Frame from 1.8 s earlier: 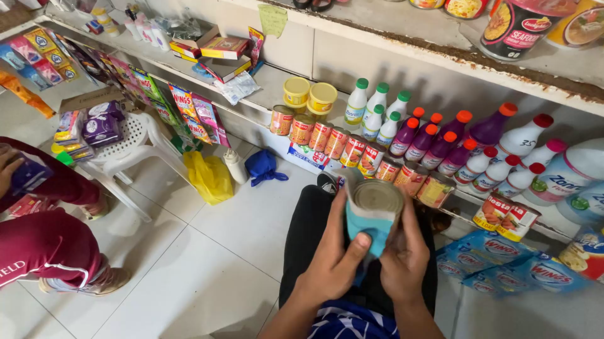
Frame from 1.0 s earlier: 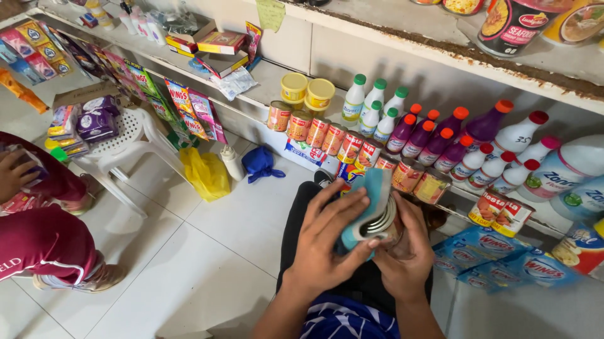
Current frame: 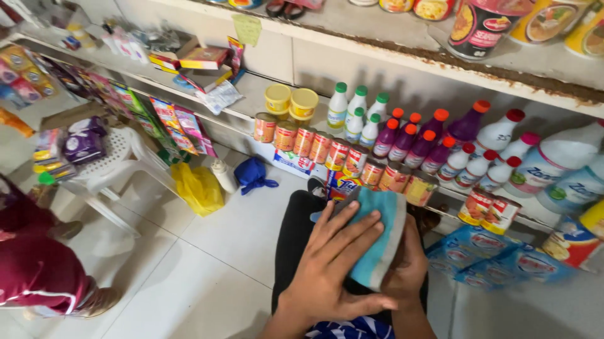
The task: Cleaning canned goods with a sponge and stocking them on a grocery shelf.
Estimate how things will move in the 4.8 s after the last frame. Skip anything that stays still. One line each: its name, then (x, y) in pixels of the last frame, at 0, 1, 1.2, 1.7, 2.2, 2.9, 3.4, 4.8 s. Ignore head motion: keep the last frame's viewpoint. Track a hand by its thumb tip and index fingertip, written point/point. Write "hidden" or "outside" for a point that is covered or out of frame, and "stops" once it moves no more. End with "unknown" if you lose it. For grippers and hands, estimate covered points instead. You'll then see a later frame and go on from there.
small tin can: (385, 249) (381, 248) (377, 238) (375, 241) (384, 248) (373, 237) (376, 232) (377, 227)
blue and grey sponge cloth: (377, 235) (362, 232) (352, 228) (351, 228) (357, 232) (349, 226) stops
left hand: (397, 305)/(382, 226) (362, 260)/(361, 220) (354, 255)/(351, 212) (347, 251)/(351, 215) (360, 269)/(361, 228) (343, 246)/(346, 215) (357, 253)/(347, 212) (360, 253)/(346, 202)
right hand: (366, 254)/(391, 211) (354, 259)/(379, 211) (354, 256)/(378, 208) (353, 256)/(376, 209) (352, 261)/(378, 210) (352, 256)/(378, 209) (353, 252)/(380, 207) (362, 253)/(387, 205)

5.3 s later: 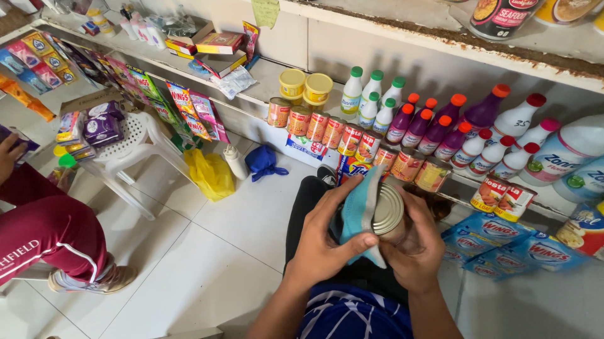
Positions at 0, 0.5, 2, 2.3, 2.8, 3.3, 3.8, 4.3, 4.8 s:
small tin can: (389, 214) (395, 207) (392, 204) (392, 203) (376, 204) (385, 205) (387, 209) (378, 214) (374, 217)
blue and grey sponge cloth: (361, 211) (365, 205) (361, 208) (365, 209) (350, 209) (364, 215) (364, 217) (358, 229) (353, 229)
left hand: (378, 241)/(359, 180) (376, 235)/(361, 179) (381, 241)/(362, 177) (367, 218)/(366, 177) (337, 211)/(343, 173) (364, 219)/(364, 175) (371, 234)/(360, 182) (378, 247)/(364, 184) (361, 241)/(342, 169)
right hand: (374, 240)/(399, 193) (379, 235)/(407, 187) (382, 230)/(406, 186) (385, 231)/(410, 186) (361, 230)/(396, 185) (372, 233)/(405, 187) (374, 238)/(401, 191) (367, 251)/(394, 194) (370, 253)/(394, 199)

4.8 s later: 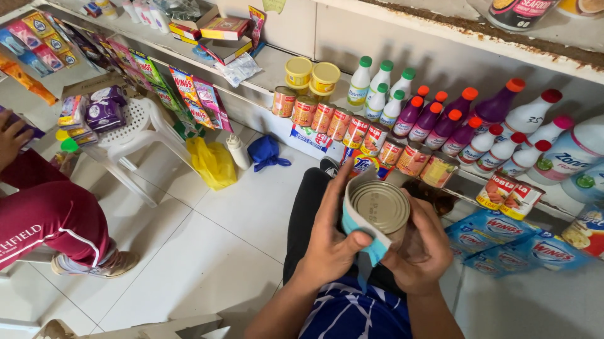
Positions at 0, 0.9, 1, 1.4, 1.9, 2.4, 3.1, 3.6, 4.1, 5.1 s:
small tin can: (382, 213) (387, 204) (389, 203) (367, 219) (374, 218) (359, 210) (372, 203) (379, 200) stops
blue and grey sponge cloth: (361, 226) (366, 227) (368, 220) (348, 222) (350, 218) (335, 221) (350, 222) (361, 223) (363, 219) (362, 216)
left hand: (371, 239)/(350, 164) (360, 218)/(360, 170) (369, 221)/(365, 166) (338, 218)/(361, 176) (351, 231)/(356, 179) (351, 230)/(335, 174) (337, 232)/(348, 163) (355, 221)/(348, 164) (371, 229)/(359, 167) (381, 232)/(366, 170)
right hand: (377, 250)/(403, 195) (377, 244)/(399, 192) (383, 240)/(404, 190) (358, 259)/(388, 200) (366, 261)/(379, 202) (358, 245)/(376, 190) (374, 240)/(407, 200) (379, 236)/(397, 189) stops

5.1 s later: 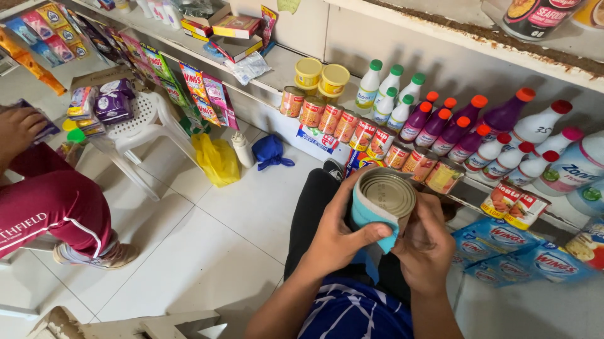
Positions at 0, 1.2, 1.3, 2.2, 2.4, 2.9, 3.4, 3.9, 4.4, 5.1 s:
small tin can: (389, 200) (388, 198) (389, 199) (388, 198) (388, 199) (383, 198) (371, 213) (371, 212) (368, 212) (362, 220)
blue and grey sponge cloth: (372, 217) (370, 213) (371, 214) (371, 213) (371, 213) (367, 212) (350, 211) (348, 209) (346, 210) (341, 208)
left hand: (391, 233)/(376, 171) (389, 228)/(375, 171) (389, 228)/(375, 170) (388, 225)/(376, 171) (389, 225)/(376, 171) (384, 221)/(373, 170) (358, 215)/(358, 180) (358, 208)/(361, 179) (353, 213)/(360, 183) (341, 213)/(359, 181)
right hand: (387, 238)/(404, 189) (386, 237)/(406, 188) (386, 236)/(407, 188) (386, 236)/(407, 188) (386, 237)/(407, 187) (381, 236)/(402, 187) (365, 251)/(377, 198) (362, 249)/(378, 194) (361, 248)/(375, 195) (350, 252)/(368, 201)

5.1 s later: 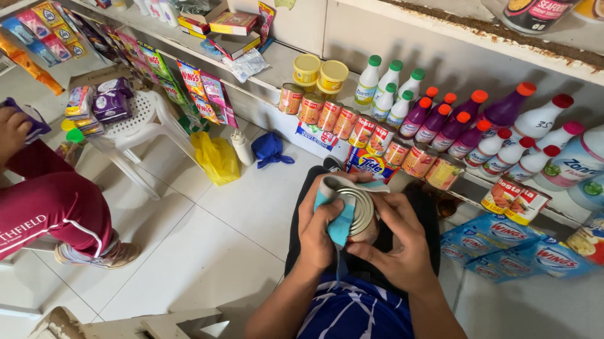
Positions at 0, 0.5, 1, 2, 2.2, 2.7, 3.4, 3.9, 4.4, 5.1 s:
small tin can: (360, 217) (374, 218) (394, 216) (390, 231) (385, 215) (389, 214) (405, 227) (421, 235) (431, 235) (441, 254)
blue and grey sponge cloth: (338, 205) (349, 207) (378, 203) (384, 212) (363, 206) (368, 208) (393, 213) (405, 226) (417, 227) (432, 233)
left hand: (338, 210)/(356, 178) (335, 199)/(370, 184) (383, 230)/(392, 184) (384, 238)/(392, 198) (364, 216)/(371, 190) (370, 219)/(376, 189) (388, 229)/(404, 205) (401, 229)/(412, 203) (409, 238)/(422, 209) (423, 264)/(438, 225)
right hand: (348, 249)/(366, 197) (365, 243)/(377, 192) (371, 232)/(396, 191) (371, 236)/(386, 197) (367, 236)/(391, 190) (372, 234)/(393, 189) (387, 245)/(411, 203) (404, 254)/(429, 210) (412, 254)/(442, 211) (415, 263)/(445, 224)

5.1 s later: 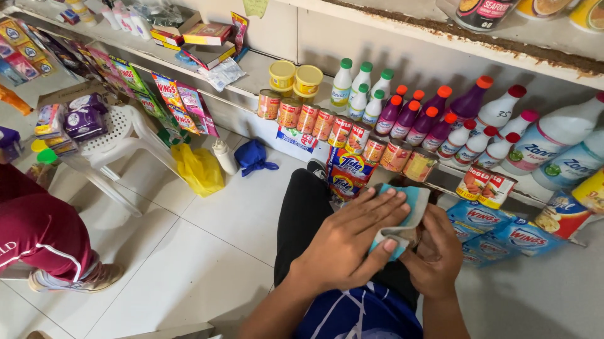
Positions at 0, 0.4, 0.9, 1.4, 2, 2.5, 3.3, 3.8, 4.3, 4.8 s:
small tin can: (416, 237) (406, 228) (411, 235) (405, 223) (401, 217) (411, 218) (406, 227) (400, 222) (402, 218) (402, 230)
blue and grey sponge cloth: (400, 215) (398, 211) (404, 218) (392, 199) (377, 204) (391, 212) (399, 209) (388, 199) (379, 209) (396, 207)
left hand: (394, 243)/(405, 207) (392, 238)/(404, 198) (394, 245)/(409, 215) (386, 227)/(397, 196) (374, 220)/(390, 203) (369, 228)/(384, 205) (387, 235)/(405, 205) (379, 223)/(389, 191) (366, 220)/(381, 204) (384, 235)/(402, 208)
right hand: (394, 249)/(418, 209) (392, 245)/(415, 205) (398, 244)/(420, 208) (391, 242)/(416, 200) (396, 238)/(425, 197) (397, 238)/(428, 198) (392, 241)/(418, 203) (385, 241)/(413, 200) (392, 239)/(422, 199) (391, 245)/(415, 208)

